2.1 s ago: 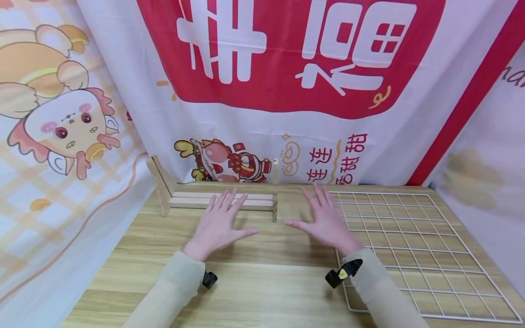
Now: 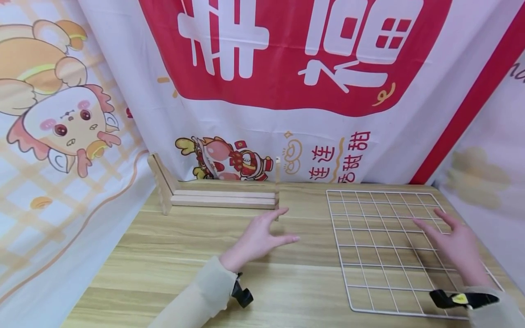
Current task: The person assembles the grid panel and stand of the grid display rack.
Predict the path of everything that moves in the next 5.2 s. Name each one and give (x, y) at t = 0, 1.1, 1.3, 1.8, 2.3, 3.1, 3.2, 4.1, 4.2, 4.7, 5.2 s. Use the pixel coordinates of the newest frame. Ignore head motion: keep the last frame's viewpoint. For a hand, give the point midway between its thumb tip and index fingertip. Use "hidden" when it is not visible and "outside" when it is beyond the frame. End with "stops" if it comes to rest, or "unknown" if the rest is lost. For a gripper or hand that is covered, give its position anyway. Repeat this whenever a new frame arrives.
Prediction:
white wire grid panel: (404, 241) (404, 241) (404, 242) (403, 242) (400, 243) (393, 241) (393, 241) (387, 238) (387, 238) (386, 232) (383, 226)
left hand: (290, 221) (335, 246) (336, 244) (334, 243) (331, 244) (323, 242) (323, 242) (313, 238) (313, 238) (310, 231) (307, 224)
right hand: (423, 214) (454, 237) (455, 237) (454, 238) (450, 239) (445, 240) (446, 241) (447, 242) (447, 242) (449, 236) (447, 228)

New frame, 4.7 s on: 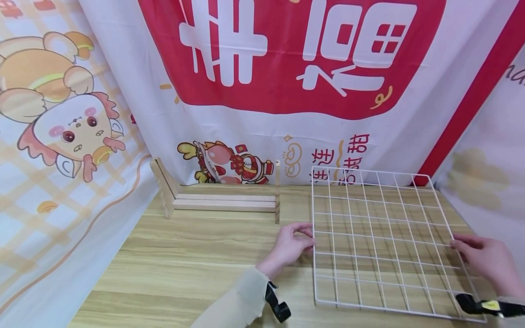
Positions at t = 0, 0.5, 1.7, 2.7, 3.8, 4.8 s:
white wire grid panel: (385, 233) (382, 226) (379, 214) (381, 205) stops
left hand: (310, 232) (307, 225) (299, 215) (294, 211) stops
right hand: (449, 237) (447, 229) (449, 215) (454, 209) (467, 199) (426, 183)

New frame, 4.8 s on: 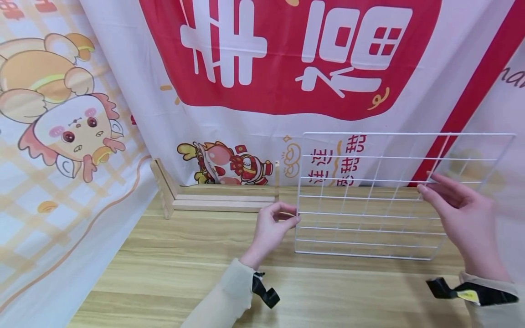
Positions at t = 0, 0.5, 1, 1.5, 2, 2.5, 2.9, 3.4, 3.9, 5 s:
left hand: (295, 214) (295, 214) (295, 212) (261, 208) (221, 201) (186, 201) (168, 201) (160, 195) (157, 184) (163, 177)

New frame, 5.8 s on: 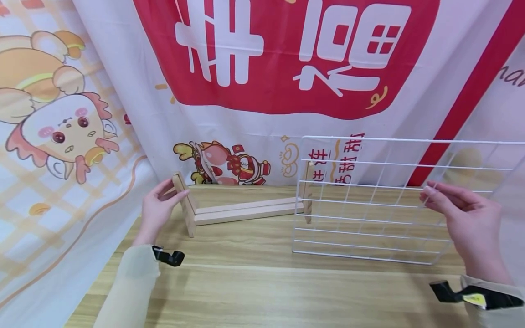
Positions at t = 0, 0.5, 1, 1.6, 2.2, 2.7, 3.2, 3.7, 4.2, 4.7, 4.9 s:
white wire grid panel: (382, 210) (383, 207) (383, 206) (384, 207) (382, 207) (376, 208) (371, 212) (365, 193) (350, 154) (343, 127) (341, 119)
wooden rack stand: (249, 211) (252, 212) (271, 218) (298, 227) (309, 232) (309, 233) (308, 234) (309, 239) (310, 245) stops
left hand: (176, 183) (179, 183) (200, 186) (229, 191) (241, 193) (240, 193) (240, 194) (239, 199) (240, 204) stops
right hand: (424, 185) (423, 185) (422, 184) (422, 184) (421, 183) (405, 183) (400, 183) (399, 158) (385, 112) (379, 83) (379, 75)

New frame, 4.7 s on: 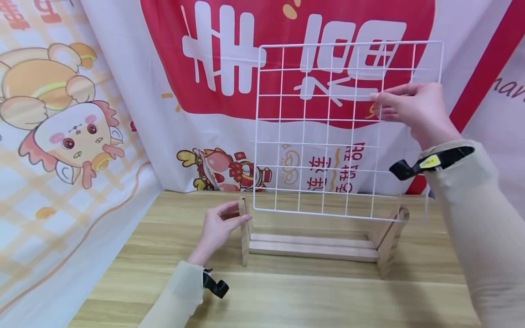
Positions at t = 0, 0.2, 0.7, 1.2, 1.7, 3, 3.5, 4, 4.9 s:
white wire grid panel: (342, 133) (339, 125) (336, 115) (329, 121) (329, 123) (332, 130) (333, 138) (334, 149) (329, 173)
left hand: (242, 208) (243, 208) (244, 209) (243, 209) (243, 209) (243, 209) (243, 208) (243, 208) (237, 193)
right hand: (374, 92) (375, 84) (376, 74) (368, 79) (368, 81) (373, 89) (377, 97) (379, 110) (369, 140)

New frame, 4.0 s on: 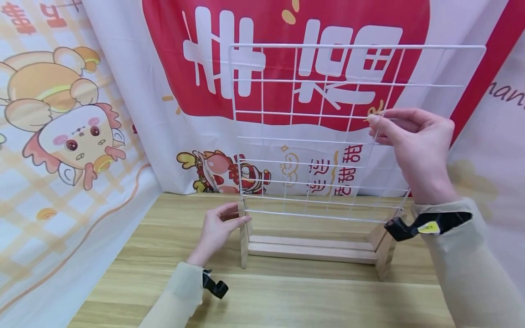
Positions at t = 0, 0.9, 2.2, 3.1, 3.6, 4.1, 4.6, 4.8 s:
white wire grid panel: (331, 150) (326, 174) (316, 187) (316, 189) (313, 190) stops
left hand: (242, 209) (236, 194) (231, 156) (230, 158) stops
right hand: (374, 112) (365, 141) (385, 159) (408, 160) (406, 161) (404, 162) stops

